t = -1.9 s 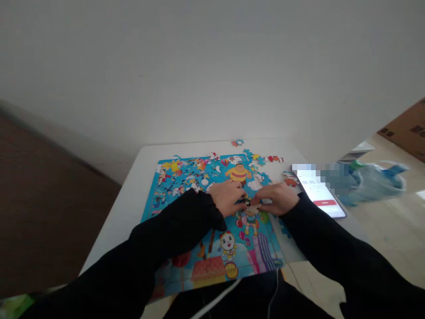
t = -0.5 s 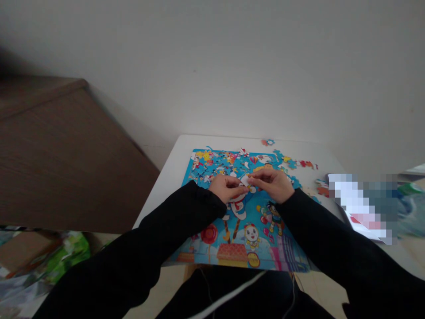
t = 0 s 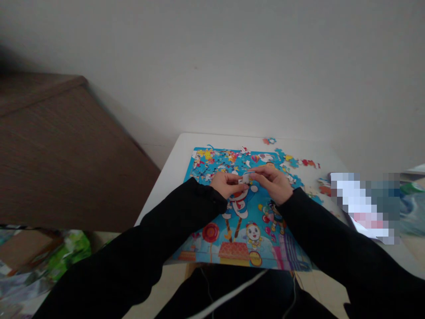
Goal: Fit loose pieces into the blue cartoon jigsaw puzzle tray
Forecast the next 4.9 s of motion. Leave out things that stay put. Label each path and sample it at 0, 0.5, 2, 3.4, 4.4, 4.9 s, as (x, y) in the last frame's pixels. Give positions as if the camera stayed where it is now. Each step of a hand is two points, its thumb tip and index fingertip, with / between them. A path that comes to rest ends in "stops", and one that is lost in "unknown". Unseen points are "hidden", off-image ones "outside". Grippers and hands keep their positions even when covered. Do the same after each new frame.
left hand: (251, 189)/(249, 184) (255, 186)/(239, 194) (250, 185)/(244, 193) (250, 187)/(241, 175) (254, 186)/(233, 178) (251, 184)/(233, 178)
right hand: (250, 175)/(246, 172) (249, 175)/(248, 172) (248, 181)/(247, 172) (247, 183)/(250, 182) (245, 182)/(246, 182) (246, 181)/(249, 184)

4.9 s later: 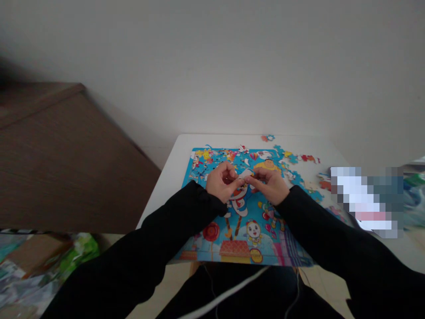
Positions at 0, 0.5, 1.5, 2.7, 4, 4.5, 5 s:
white-backed puzzle piece: (245, 175) (249, 169) (251, 168) (246, 191) (246, 190) hidden hidden
left hand: (249, 182)/(231, 177) (216, 159)/(207, 157) (245, 188)/(239, 174) (239, 200)/(243, 196) (241, 194)/(244, 189) (206, 178)/(204, 165) (204, 168)/(203, 164)
right hand: (244, 179)/(248, 182) (249, 173)/(253, 177) (251, 175)/(253, 165) (254, 204)/(253, 197) (253, 199)/(249, 190) (255, 196)/(252, 190) (256, 196)/(251, 190)

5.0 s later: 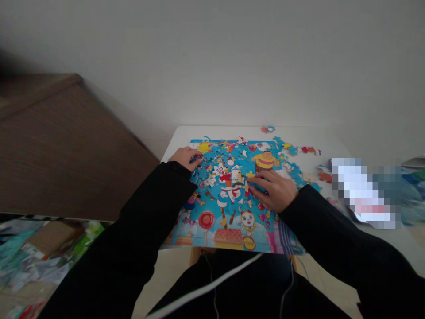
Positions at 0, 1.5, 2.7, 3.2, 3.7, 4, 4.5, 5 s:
red patterned puzzle piece: hidden hidden (178, 196) (179, 187) (204, 204) (206, 205) (206, 205) hidden
left hand: (201, 160)/(201, 156) (189, 162)/(190, 158) (179, 202)/(172, 197) (180, 192)/(181, 187) (201, 204)/(207, 201) (224, 187)/(228, 172) (213, 189)/(216, 161) (209, 209)/(219, 173)

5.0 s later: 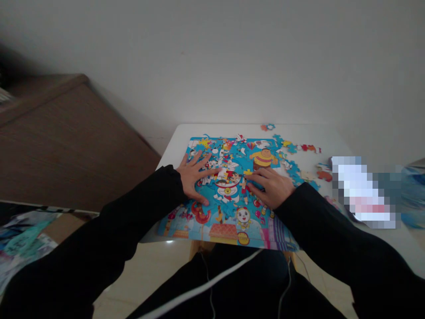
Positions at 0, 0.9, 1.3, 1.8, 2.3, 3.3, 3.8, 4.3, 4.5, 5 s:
peach and white cartoon puzzle piece: hidden hidden hidden (217, 164) (239, 182) (240, 185) stops
left hand: (206, 205)/(217, 170) (203, 163)/(204, 156) (212, 169)/(211, 159) (219, 169)/(215, 160) (244, 188)/(239, 180) (237, 188)/(239, 179) (238, 186)/(240, 181) (239, 187)/(240, 182) (241, 188)/(241, 185) (239, 191)/(241, 188)

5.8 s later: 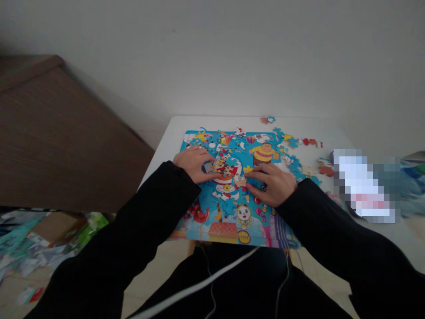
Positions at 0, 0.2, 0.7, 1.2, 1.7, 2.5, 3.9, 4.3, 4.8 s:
red and blue puzzle piece: hidden hidden hidden hidden (220, 159) (217, 161) (242, 188) stops
left hand: (222, 175)/(214, 161) (218, 175)/(211, 160) (221, 164)/(223, 155) (224, 160)/(217, 153) (222, 159)/(216, 154) (218, 159)/(219, 157) (235, 195)/(240, 195) (238, 197)/(242, 192) (200, 153)/(193, 143)
right hand: (247, 184)/(245, 176) (248, 184)/(245, 176) (247, 184)/(245, 176) (243, 192)/(244, 176) (248, 183)/(245, 175) stops

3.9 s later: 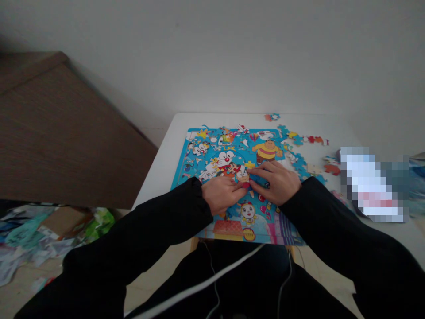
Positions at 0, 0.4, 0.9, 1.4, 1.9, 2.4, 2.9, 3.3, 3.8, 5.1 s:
white and blue cartoon puzzle piece: hidden hidden (205, 146) (205, 146) (206, 147) (214, 149) stops
mostly blue puzzle piece: hidden hidden hidden hidden hidden hidden hidden (192, 150) (192, 154) (246, 182)
left hand: (239, 192)/(244, 192) (241, 194)/(245, 190) (203, 150)/(196, 140) (205, 151)/(200, 140) (206, 149)/(200, 143) (216, 179)/(219, 159) (208, 153)/(205, 140) (200, 158)/(197, 142) (197, 162)/(197, 151) (242, 193)/(241, 177)

